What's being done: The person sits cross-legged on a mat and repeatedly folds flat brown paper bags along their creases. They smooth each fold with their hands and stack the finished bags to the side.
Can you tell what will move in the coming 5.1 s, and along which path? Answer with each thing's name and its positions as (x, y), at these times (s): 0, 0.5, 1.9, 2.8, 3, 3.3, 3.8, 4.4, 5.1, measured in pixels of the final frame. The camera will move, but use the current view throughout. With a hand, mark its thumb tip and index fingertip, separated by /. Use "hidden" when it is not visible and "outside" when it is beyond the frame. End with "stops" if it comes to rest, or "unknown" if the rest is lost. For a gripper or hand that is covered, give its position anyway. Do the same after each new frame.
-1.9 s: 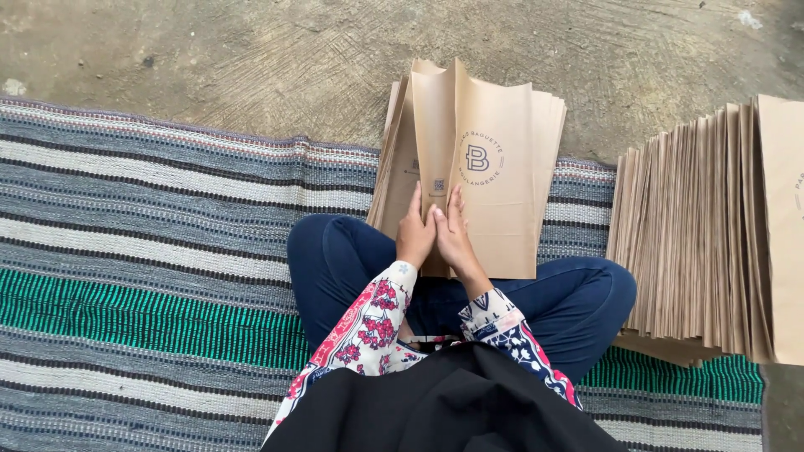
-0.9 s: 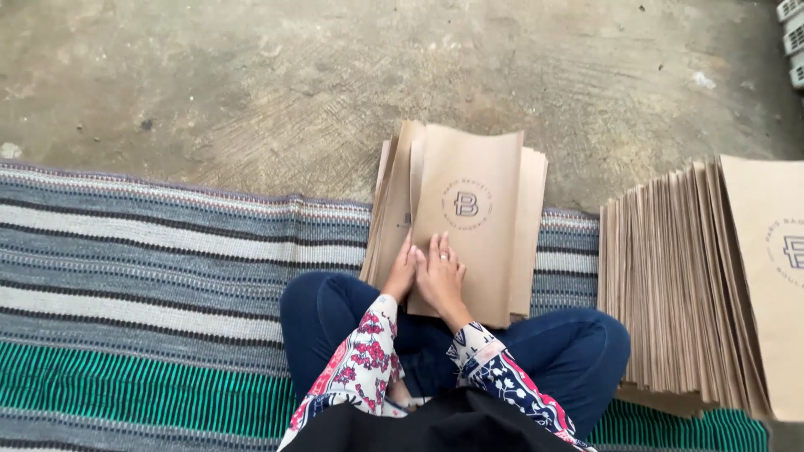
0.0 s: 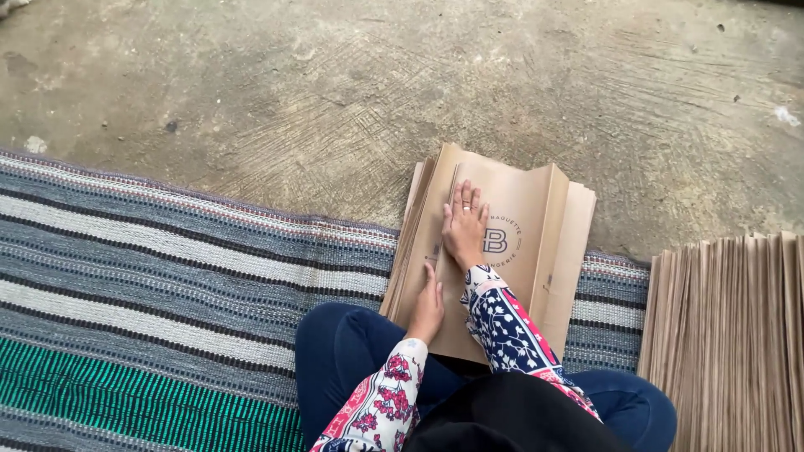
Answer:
left hand: (439, 287)/(427, 262) (441, 294)/(433, 270) (443, 288)/(438, 268) (464, 319)/(439, 288) (464, 332)/(440, 295) (472, 337)/(439, 289) (473, 330)/(436, 287) (471, 333)/(437, 285) (462, 336)/(443, 295)
right hand: (446, 205)/(457, 182) (439, 211)/(453, 187) (458, 186)/(468, 165) (437, 256)/(445, 232) (430, 259)/(442, 232) (447, 208)/(456, 187) (461, 181)/(469, 163) (452, 179)/(462, 161) (431, 298)/(437, 272)

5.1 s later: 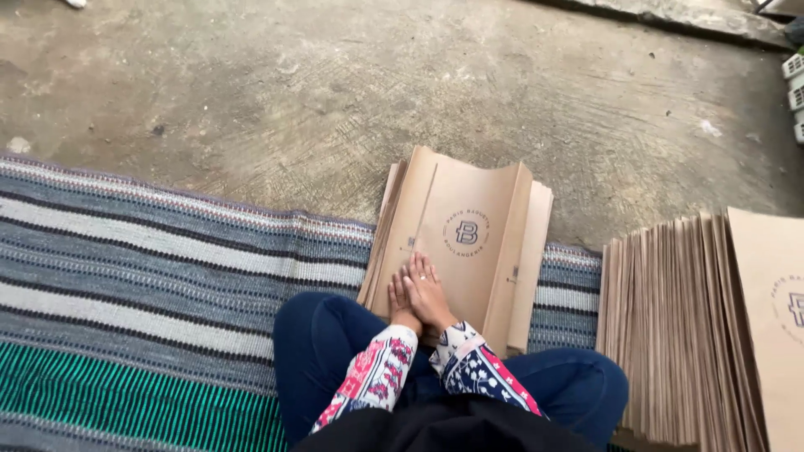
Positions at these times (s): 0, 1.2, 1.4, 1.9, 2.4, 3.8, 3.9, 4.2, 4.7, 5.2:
brown paper bag with printed logo: (467, 251) (467, 225) (467, 225) (470, 227) (471, 230) (459, 235) (460, 239) (469, 249) (459, 240) (456, 238)
left hand: (434, 318)/(416, 280) (413, 315)/(398, 296) (415, 318)/(416, 289) (424, 328)/(413, 301) (421, 330)/(414, 305) (404, 303)/(389, 290) (415, 291)/(395, 279) (462, 308)/(451, 274) (432, 295)/(424, 274) (433, 293)/(423, 271)
right hand: (403, 278)/(409, 255) (401, 305)/(408, 242) (411, 298)/(410, 240) (400, 273)/(409, 243) (408, 302)/(411, 279) (472, 296)/(482, 294) (465, 297)/(477, 292) (462, 306)/(476, 296) (464, 310)/(472, 297) (456, 319)/(472, 292)

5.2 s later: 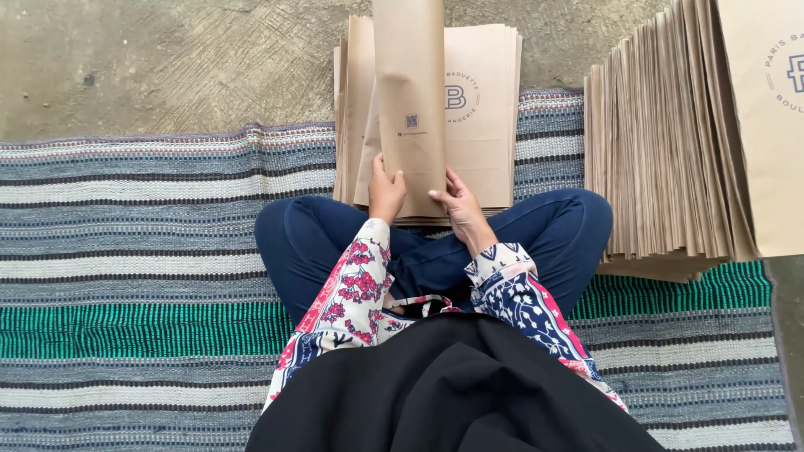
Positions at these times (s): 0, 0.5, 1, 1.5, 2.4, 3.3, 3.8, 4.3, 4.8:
brown paper bag with printed logo: (410, 108) (404, 110) (405, 111) (421, 115) (422, 118) (424, 120) (426, 120) stops
left hand: (399, 172)/(385, 153) (398, 173)/(381, 155) (401, 173)/(382, 153) (408, 180)/(391, 157) (406, 182)/(389, 161) (409, 188)/(392, 160) (412, 185)/(395, 156) (410, 185)/(395, 154) (418, 165)/(395, 153)
right hand: (428, 192)/(442, 164) (437, 185)/(447, 170) (440, 182)/(444, 170) (446, 153)/(450, 152) (444, 136)/(458, 137) (455, 130)/(466, 116) (461, 97)/(467, 91) (462, 104)/(471, 93) (461, 111)/(463, 106)

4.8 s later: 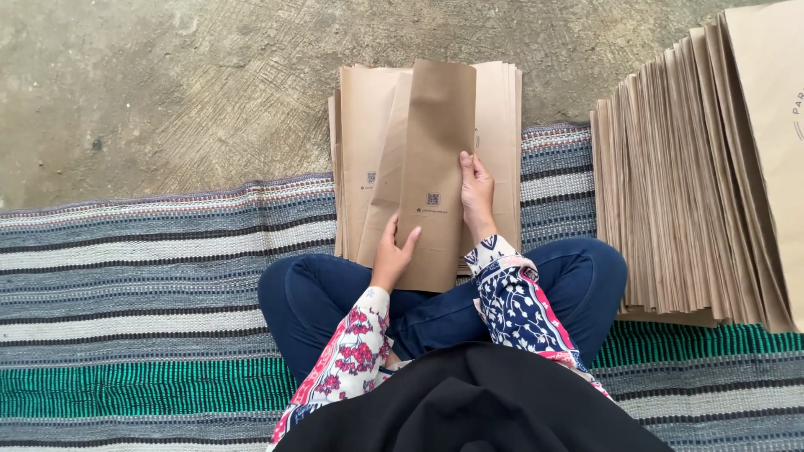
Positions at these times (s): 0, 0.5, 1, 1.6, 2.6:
left hand: (422, 227)/(398, 210) (411, 221)/(410, 213) stops
right hand: (466, 155)/(469, 149) (463, 125)/(469, 124) (465, 126)/(470, 121) (472, 120)/(477, 106) (477, 74)/(477, 77)

